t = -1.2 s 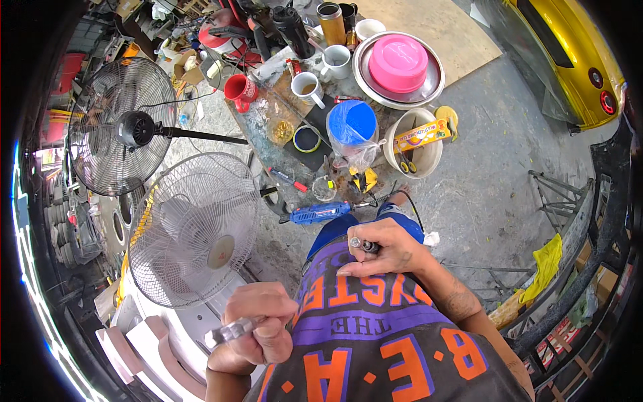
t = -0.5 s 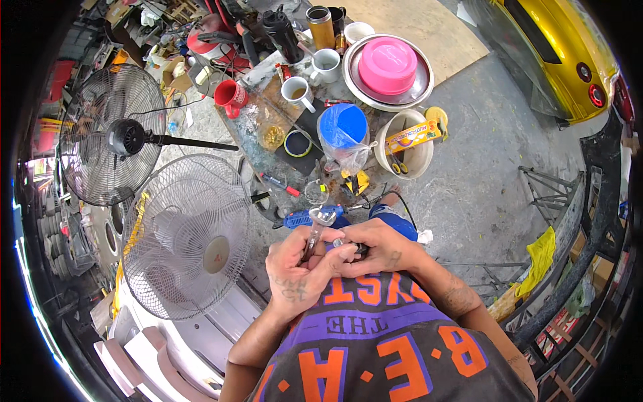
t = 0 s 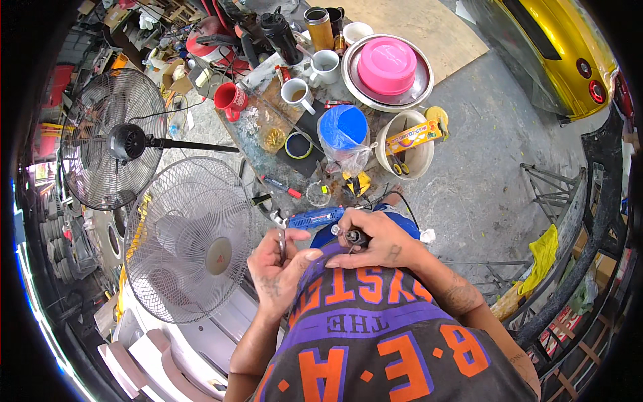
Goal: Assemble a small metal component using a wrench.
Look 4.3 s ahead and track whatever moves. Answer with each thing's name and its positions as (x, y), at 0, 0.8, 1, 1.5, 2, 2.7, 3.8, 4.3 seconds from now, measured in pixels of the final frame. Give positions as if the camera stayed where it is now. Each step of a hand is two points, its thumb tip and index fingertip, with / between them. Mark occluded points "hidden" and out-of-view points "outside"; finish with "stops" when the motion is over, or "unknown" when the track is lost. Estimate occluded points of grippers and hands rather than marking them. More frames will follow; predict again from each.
silver adjustable wrench: (281, 239) (333, 237) (333, 238) (314, 237) (327, 239) (327, 233) (347, 259) (309, 198)
black rotary tool handpiece with metal tip: (353, 236) (352, 227) (350, 231) (341, 248) (350, 222) (349, 220) (365, 265) (331, 191)
left hand: (324, 251)/(309, 230) (315, 251)/(318, 235) (317, 251)/(322, 235) (315, 241)/(304, 234) (316, 258)/(311, 257) (316, 249)/(312, 246) (332, 221)/(307, 238) (331, 211)/(324, 205)
right hand: (336, 268)/(343, 238) (331, 254)/(332, 191) (328, 263)/(325, 193) (344, 305)/(300, 235) (331, 237)/(334, 185) (331, 238)/(328, 202) (362, 301)/(383, 265) (307, 198)/(317, 194)

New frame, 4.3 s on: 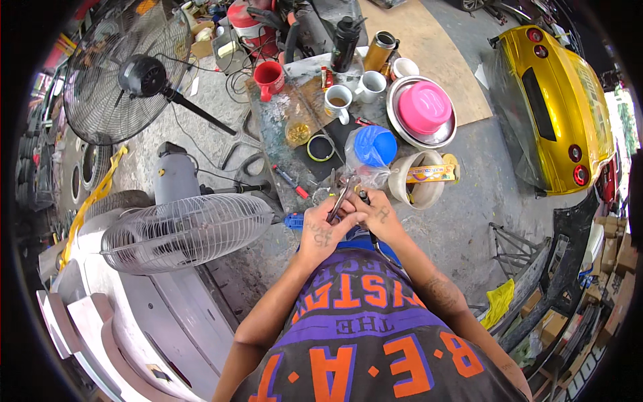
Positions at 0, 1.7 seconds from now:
black rotary tool handpiece with metal tip: (364, 198) (316, 109)
left hand: (358, 216)/(351, 209) (294, 266)/(292, 269)
right hand: (342, 198)/(347, 197) (314, 109)/(314, 91)

